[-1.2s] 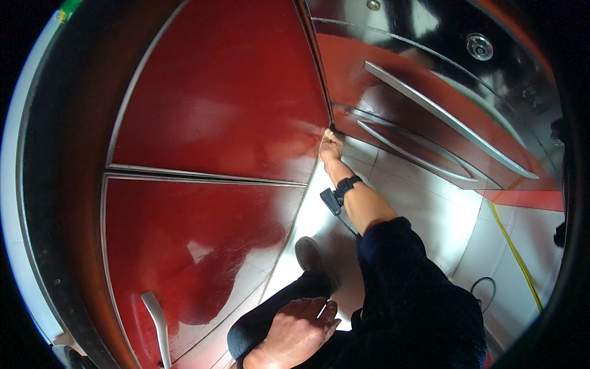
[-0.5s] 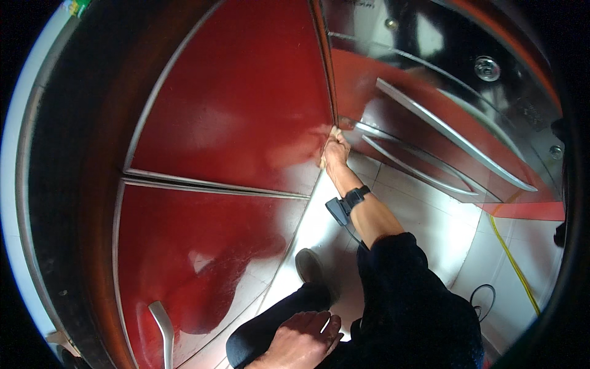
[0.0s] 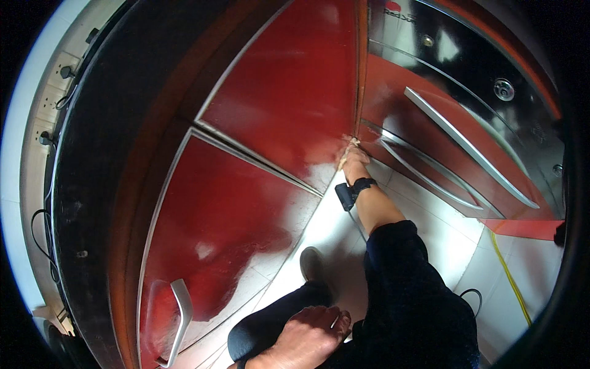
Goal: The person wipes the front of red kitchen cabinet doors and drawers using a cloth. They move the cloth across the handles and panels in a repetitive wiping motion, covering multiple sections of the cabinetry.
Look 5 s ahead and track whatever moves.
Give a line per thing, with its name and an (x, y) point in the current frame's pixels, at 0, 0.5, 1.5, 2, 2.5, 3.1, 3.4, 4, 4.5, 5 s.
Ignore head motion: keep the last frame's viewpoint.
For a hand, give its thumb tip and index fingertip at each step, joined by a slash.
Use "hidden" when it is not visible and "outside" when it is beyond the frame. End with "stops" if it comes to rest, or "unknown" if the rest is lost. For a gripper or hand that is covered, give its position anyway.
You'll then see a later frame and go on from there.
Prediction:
beige cleaning cloth: (348, 149) (347, 131) (288, 95) (291, 79) (318, 55) (322, 106) (287, 140) (248, 60) (261, 118) (330, 161)
left hand: (342, 327)/(340, 316) (350, 327)/(348, 317) (356, 329)/(351, 314) (363, 326)/(357, 313) (366, 323)/(361, 310) (359, 320)/(353, 306) (362, 320)/(356, 307) (366, 322)/(359, 308) (365, 324)/(360, 311) (363, 320)/(356, 304)
right hand: (349, 140)/(345, 140) (350, 117)/(352, 120) (291, 134)/(296, 122) (299, 111)/(304, 97) (317, 101)/(320, 80) (320, 119)/(313, 100) (295, 139)/(281, 121) (275, 99)/(269, 70) (280, 156)/(272, 133) (328, 163)/(331, 156)

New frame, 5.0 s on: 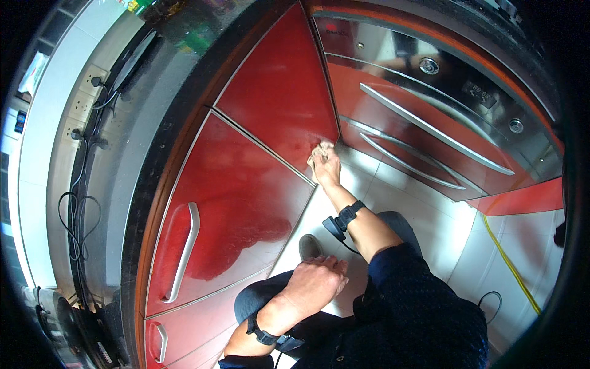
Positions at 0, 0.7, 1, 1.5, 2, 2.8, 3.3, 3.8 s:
beige cleaning cloth: (319, 153) (316, 132) (287, 108) (315, 106) (292, 115) (271, 204) (284, 211) (284, 219)
left hand: (346, 280)/(340, 267) (345, 280)/(341, 268) (348, 279)/(344, 269) (347, 282)/(346, 270) (348, 280)/(349, 268) (346, 266)/(338, 256) (208, 299)/(176, 302) (156, 297)/(108, 293)
right hand: (317, 155)/(320, 149) (308, 126)/(316, 120) (293, 109)/(302, 106) (311, 97)/(315, 101) (294, 99)/(304, 94) (263, 205)/(275, 185) (276, 206)/(286, 193) (282, 211)/(286, 204)

